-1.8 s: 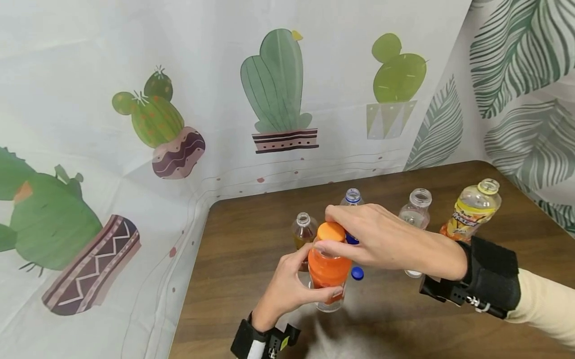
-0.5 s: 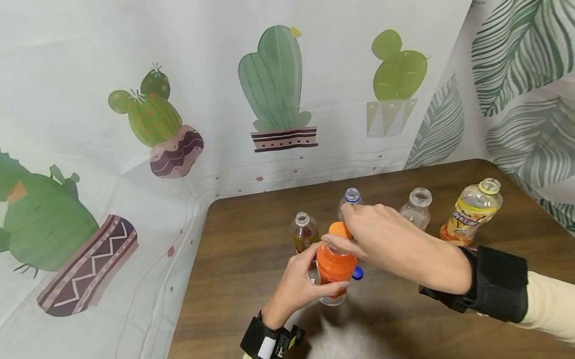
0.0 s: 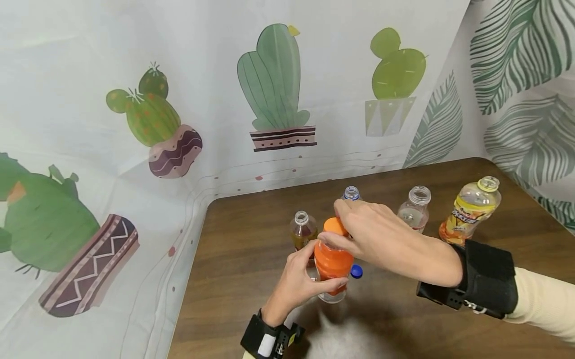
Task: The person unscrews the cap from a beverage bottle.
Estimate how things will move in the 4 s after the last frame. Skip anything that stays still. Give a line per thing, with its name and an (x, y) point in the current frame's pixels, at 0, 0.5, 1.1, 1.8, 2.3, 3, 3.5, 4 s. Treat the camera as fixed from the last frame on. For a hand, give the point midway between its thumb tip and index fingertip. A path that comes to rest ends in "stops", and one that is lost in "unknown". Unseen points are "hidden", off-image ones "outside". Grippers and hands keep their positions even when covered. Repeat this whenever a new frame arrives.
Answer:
orange bottle cap: (336, 228) (333, 229) (337, 238) (339, 238) (341, 229) (337, 228) (336, 240) (342, 240)
right hand: (330, 231) (327, 236) (327, 247) (327, 225) (334, 234) (330, 235) (325, 247) (328, 245)

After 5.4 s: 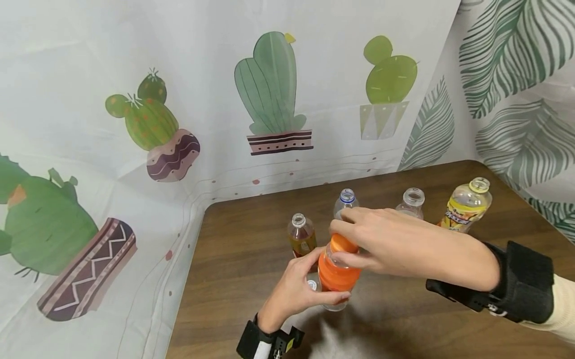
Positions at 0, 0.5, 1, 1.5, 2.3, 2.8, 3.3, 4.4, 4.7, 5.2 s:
clear bottle with orange label: (338, 276) (342, 280) (337, 274) (336, 272) (335, 271) (336, 270) (336, 269) (344, 266) (346, 268) (357, 264)
orange bottle cap: (344, 242) (352, 247) (402, 244) (482, 260) hidden hidden (510, 337) stops
left hand: (340, 270) (344, 276) (338, 272) (336, 270) (336, 270) (337, 269) (336, 267) (344, 262) stops
right hand: (334, 250) (342, 255) (383, 253) (461, 261) unknown

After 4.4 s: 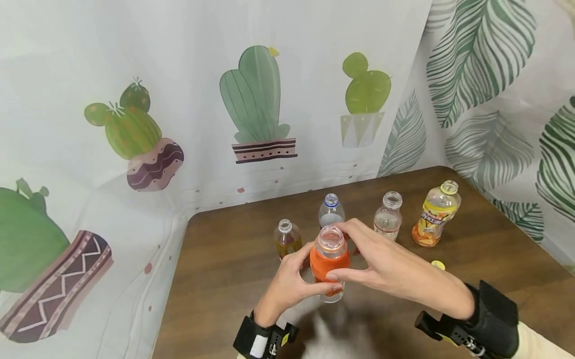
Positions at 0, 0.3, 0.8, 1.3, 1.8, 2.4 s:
clear bottle with orange label: (331, 266) (332, 269) (343, 263) (395, 245) (456, 260) (479, 272)
right hand: (324, 255) (326, 254) (340, 252) (398, 234) (461, 248) (485, 257)

